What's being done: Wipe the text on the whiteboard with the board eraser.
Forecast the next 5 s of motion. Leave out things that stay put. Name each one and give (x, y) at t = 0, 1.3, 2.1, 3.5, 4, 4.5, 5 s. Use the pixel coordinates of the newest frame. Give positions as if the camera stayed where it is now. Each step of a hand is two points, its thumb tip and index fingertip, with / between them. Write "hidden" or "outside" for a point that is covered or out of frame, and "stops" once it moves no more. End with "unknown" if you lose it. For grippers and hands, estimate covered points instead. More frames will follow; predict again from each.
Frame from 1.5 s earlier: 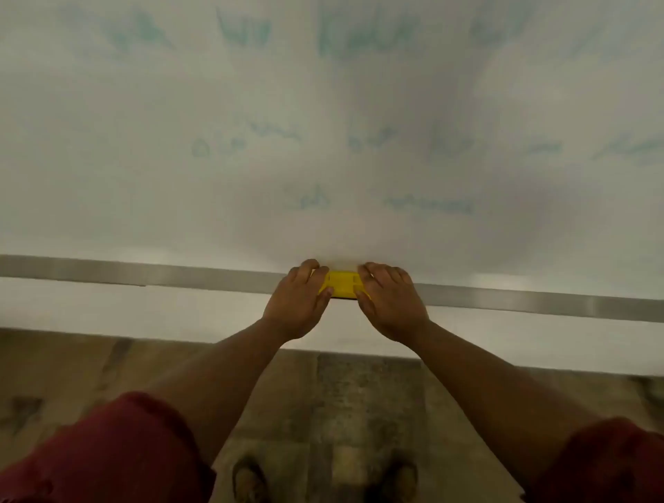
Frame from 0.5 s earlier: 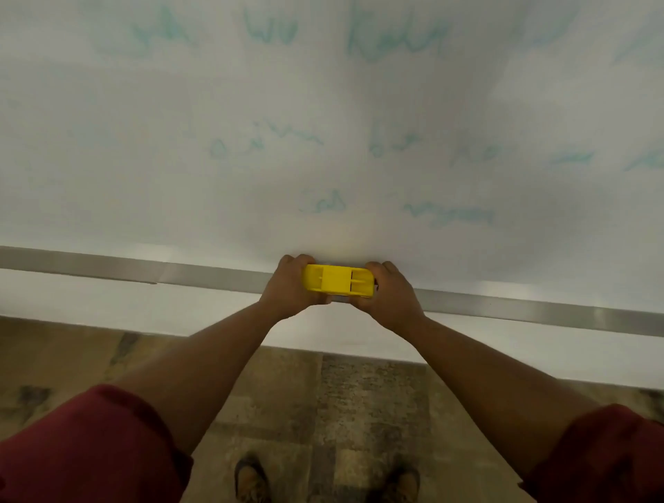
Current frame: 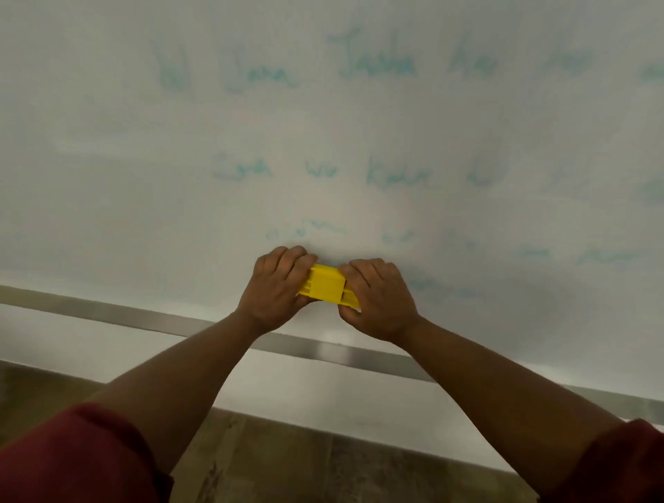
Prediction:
yellow board eraser: (328, 284) outside outside outside outside outside outside
left hand: (323, 290)/(311, 256) outside outside outside outside outside outside
right hand: (342, 300)/(345, 268) outside outside outside outside outside outside

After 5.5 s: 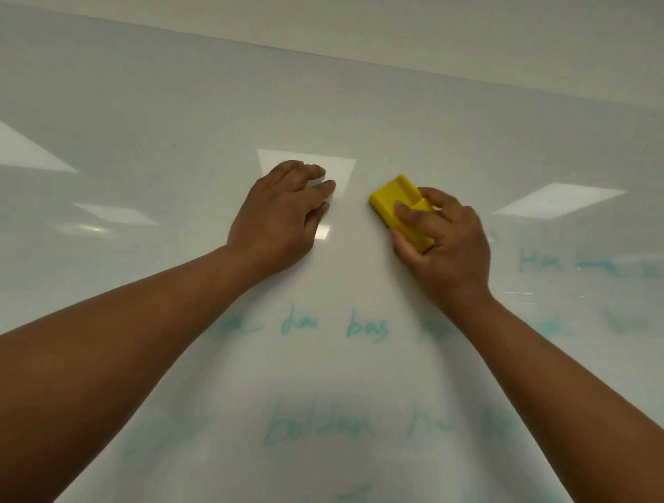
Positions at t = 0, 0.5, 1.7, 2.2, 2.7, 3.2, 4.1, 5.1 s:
yellow board eraser: (408, 214) (434, 235) (512, 241) (574, 233) (591, 248) outside outside (619, 286)
left hand: (318, 203)/(324, 183) (347, 218)/(361, 197) (442, 227)/(450, 198) (457, 236)/(481, 217) (496, 239)/(516, 222) (575, 241)/(590, 227) (577, 244)/(587, 227) (538, 249)/(547, 234)
right hand: (396, 230)/(399, 206) (427, 253)/(424, 227) (507, 255)/(502, 230) (568, 239)/(568, 216) (587, 261)/(584, 237) (662, 259)/(660, 236) outside/(663, 264) (608, 287)/(605, 270)

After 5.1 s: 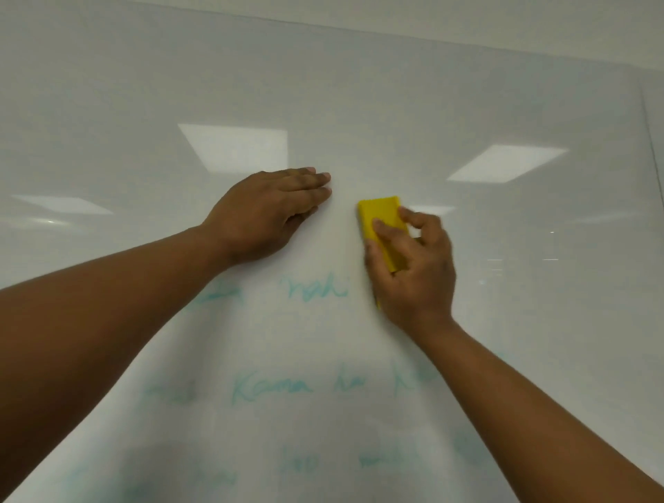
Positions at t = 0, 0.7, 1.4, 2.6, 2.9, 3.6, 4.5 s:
yellow board eraser: (386, 239) (309, 235) (288, 248) (190, 226) (145, 255) (101, 267) (2, 273)
left hand: (308, 205)/(326, 189) (244, 200)/(261, 178) (198, 214)/(222, 196) (107, 194)/(135, 176) (106, 194)/(126, 165) (59, 221)/(87, 188) outside/(3, 190)
right hand: (371, 241)/(378, 222) (293, 243)/(299, 224) (268, 249)/(281, 232) (168, 230)/(185, 208) (123, 273)/(162, 224) (87, 280)/(104, 252) outside

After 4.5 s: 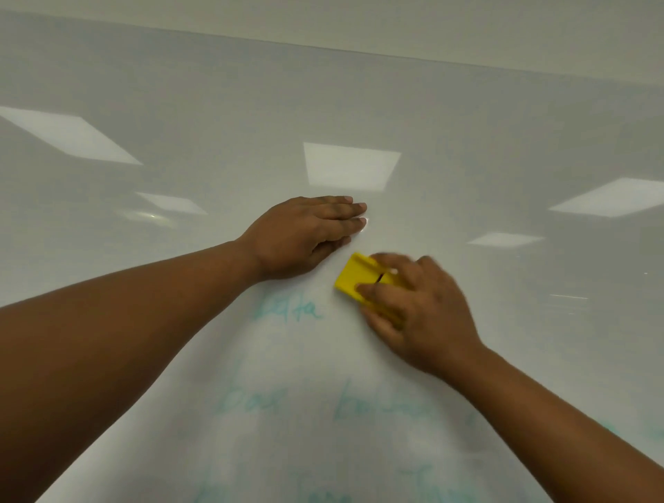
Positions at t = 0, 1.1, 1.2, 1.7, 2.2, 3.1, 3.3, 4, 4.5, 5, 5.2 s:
yellow board eraser: (375, 289) (269, 311) (273, 310) (271, 327) (221, 397) (332, 347) (353, 357) (415, 378) (497, 368) (482, 400) (556, 373)
left hand: (342, 237)/(361, 219) (263, 223)/(275, 206) (261, 227)/(273, 209) (238, 263)/(259, 241) (232, 272)/(252, 250) (261, 311)/(285, 302) (278, 313)/(299, 299) (302, 338)/(331, 303) (350, 345)/(378, 332) (418, 354)/(447, 331) (440, 367)/(474, 340)
right hand: (365, 306)/(360, 291) (271, 332)/(260, 316) (272, 330)/(266, 316) (263, 348)/(260, 328) (214, 422)/(205, 404) (321, 362)/(325, 332) (344, 375)/(368, 343) (404, 395)/(425, 376) (473, 376)/(501, 366) (466, 420)/(488, 402) (531, 382)/(559, 368)

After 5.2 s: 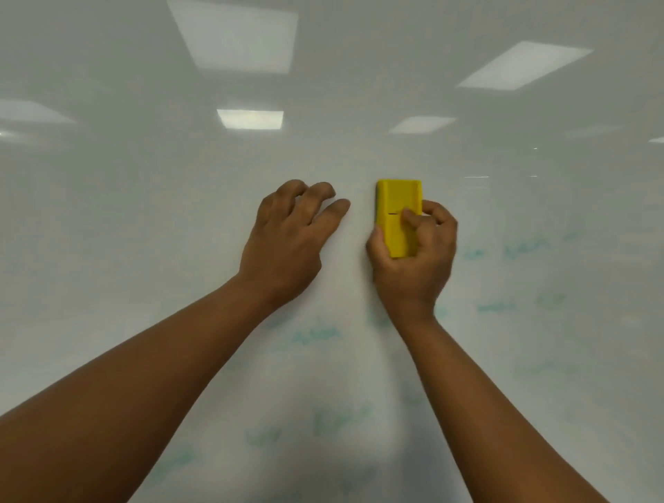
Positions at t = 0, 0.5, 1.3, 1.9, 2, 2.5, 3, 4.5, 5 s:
yellow board eraser: (398, 218) (431, 227) (494, 222) (527, 222) (540, 214) (532, 226) (602, 201) (551, 286) (558, 275)
left hand: (300, 231)/(332, 201) (346, 217)/(368, 178) (386, 219)/(409, 187) (433, 218)/(450, 184) (442, 218)/(459, 185) (471, 213)/(489, 177) (502, 211)/(517, 180) (523, 230)/(538, 209) (517, 227)/(530, 213)
right hand: (379, 229)/(402, 213) (417, 242)/(437, 225) (479, 228)/(501, 213) (514, 232)/(531, 214) (524, 224)/(544, 208) (524, 241)/(538, 225) (588, 207)/(606, 194) (537, 296)/(562, 279) (540, 287)/(567, 268)

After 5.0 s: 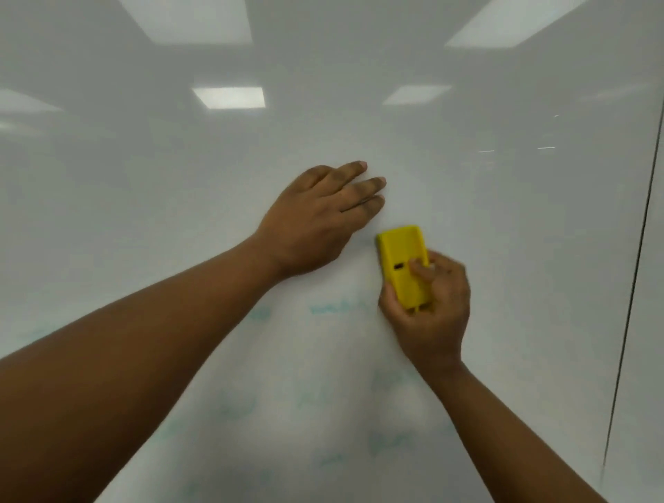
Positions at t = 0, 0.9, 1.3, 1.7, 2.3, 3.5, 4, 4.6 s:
yellow board eraser: (405, 268) (280, 330) (251, 336) (227, 313) (163, 360) (57, 299) (11, 373) outside
left hand: (348, 209)/(370, 190) (286, 210)/(305, 192) (243, 205)/(259, 177) (221, 224)/(237, 191) (109, 205)/(112, 164) outside outside outside
right hand: (387, 282)/(411, 259) (282, 344)/(280, 322) (256, 342)/(249, 332) (230, 321)/(225, 311) (167, 368)/(162, 360) (63, 310)/(53, 293) (18, 381)/(7, 370) outside

